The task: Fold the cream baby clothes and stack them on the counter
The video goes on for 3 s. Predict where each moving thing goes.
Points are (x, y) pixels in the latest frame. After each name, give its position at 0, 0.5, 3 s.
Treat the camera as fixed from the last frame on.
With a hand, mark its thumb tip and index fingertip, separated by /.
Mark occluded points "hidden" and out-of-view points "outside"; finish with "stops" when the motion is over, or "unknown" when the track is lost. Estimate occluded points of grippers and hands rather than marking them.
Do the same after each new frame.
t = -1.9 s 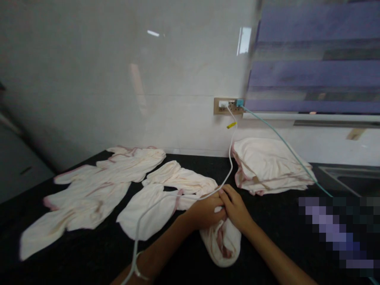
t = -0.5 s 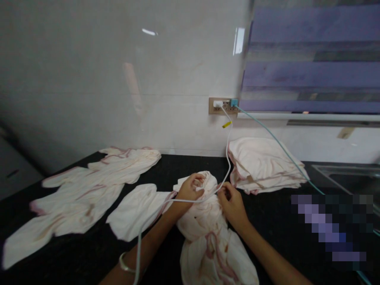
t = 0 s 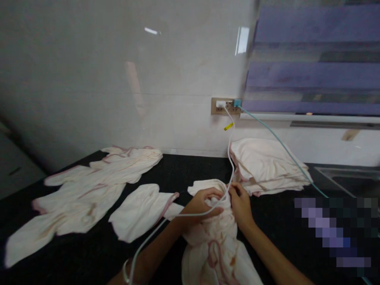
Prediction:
cream baby pants with pink trim: (208, 228) (208, 230) (284, 251)
left hand: (222, 210)/(222, 200) (226, 231)/(235, 227) unknown
right hand: (229, 187)/(226, 188) (218, 194)/(219, 187) (371, 210)/(373, 221)

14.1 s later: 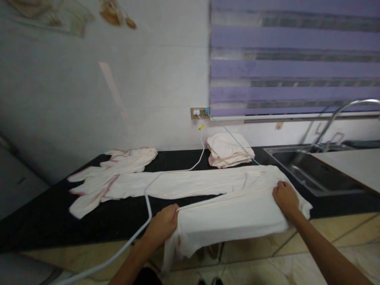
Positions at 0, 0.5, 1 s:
cream baby pants with pink trim: (223, 204) (222, 204) (210, 204)
left hand: (177, 211)/(180, 216) (184, 216)/(177, 218) (160, 206)/(159, 213)

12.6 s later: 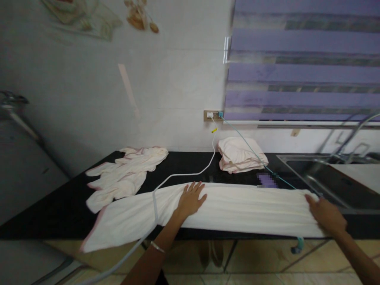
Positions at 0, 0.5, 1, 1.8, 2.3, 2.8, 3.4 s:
cream baby pants with pink trim: (205, 209) (206, 210) (203, 209) (191, 209) (190, 209) (188, 209) (186, 208)
left hand: (205, 196)/(205, 186) (206, 200)/(206, 188) (283, 215)/(279, 198) (254, 190)/(259, 191) unknown
right hand: (307, 196)/(312, 206) (304, 198)/(312, 207) (314, 196)/(315, 200) (263, 190)/(267, 193) (244, 195)/(242, 195) (244, 220)/(246, 205) (240, 229)/(240, 214)

